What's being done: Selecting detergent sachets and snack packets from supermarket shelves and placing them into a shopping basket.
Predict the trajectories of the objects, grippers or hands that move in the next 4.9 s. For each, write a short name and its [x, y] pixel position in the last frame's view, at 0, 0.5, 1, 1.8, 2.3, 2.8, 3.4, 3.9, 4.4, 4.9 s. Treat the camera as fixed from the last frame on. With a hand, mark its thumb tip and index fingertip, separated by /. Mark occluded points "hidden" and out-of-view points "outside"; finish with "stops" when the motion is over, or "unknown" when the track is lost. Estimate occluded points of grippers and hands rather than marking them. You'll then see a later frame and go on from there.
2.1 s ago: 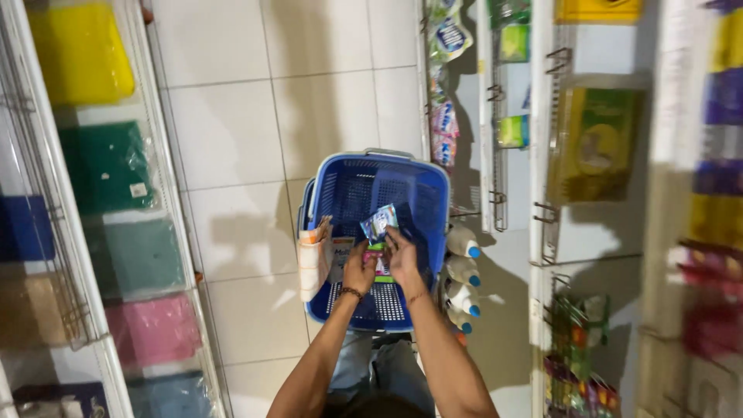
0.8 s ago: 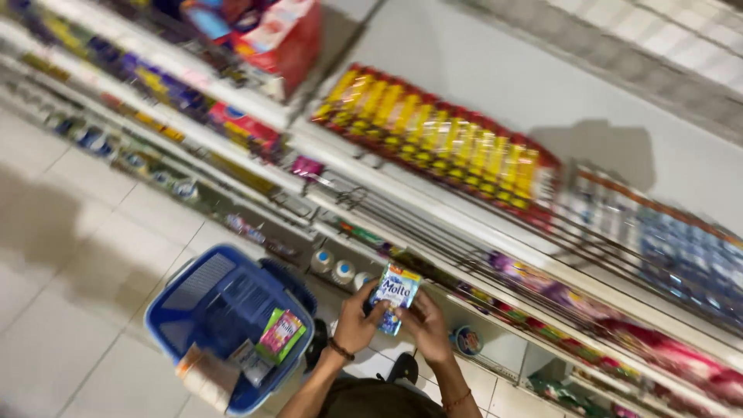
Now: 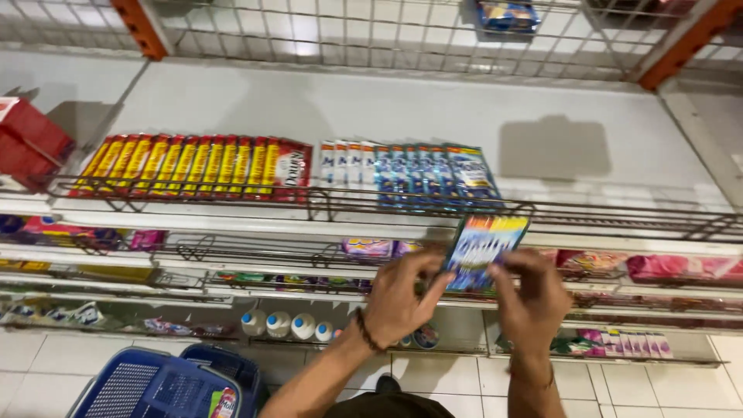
blue Molto sachet: [482, 252] [490, 145] [482, 178] [477, 183] [480, 180] [470, 179] stops
left hand: [449, 279]/[435, 260] [508, 175]/[507, 173] [512, 177]/[495, 185] [500, 160]/[488, 171] [486, 131]/[478, 130] [467, 239]/[476, 203] [304, 342]/[349, 328] [221, 384]/[236, 383] outside/[204, 414] outside
right hand: [494, 268]/[509, 256] [535, 153]/[532, 149] [520, 157]/[521, 181] [512, 172]/[500, 188] [528, 163]/[502, 176] [597, 196]/[563, 164] [322, 394]/[312, 350] outside [197, 408]/[192, 405] [223, 395]/[224, 399]

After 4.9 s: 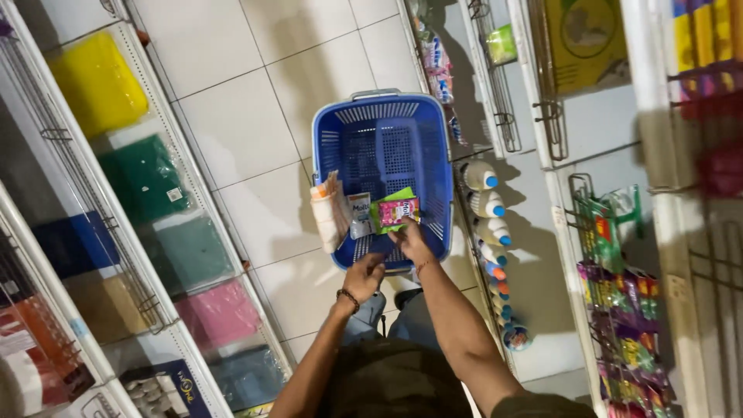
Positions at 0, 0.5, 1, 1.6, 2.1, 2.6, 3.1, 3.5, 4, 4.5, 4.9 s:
pink Molto sachet: [398, 211] [394, 202] [399, 220] [480, 290] outside outside outside outside outside outside outside
left hand: [381, 265]/[381, 257] [362, 257]/[364, 248] [381, 204]/[384, 216] [478, 302]/[493, 293] outside outside outside outside outside outside outside
right hand: [401, 215]/[398, 216] [401, 207]/[392, 206] [431, 235]/[413, 233] [493, 322]/[511, 313] outside outside outside outside outside outside outside

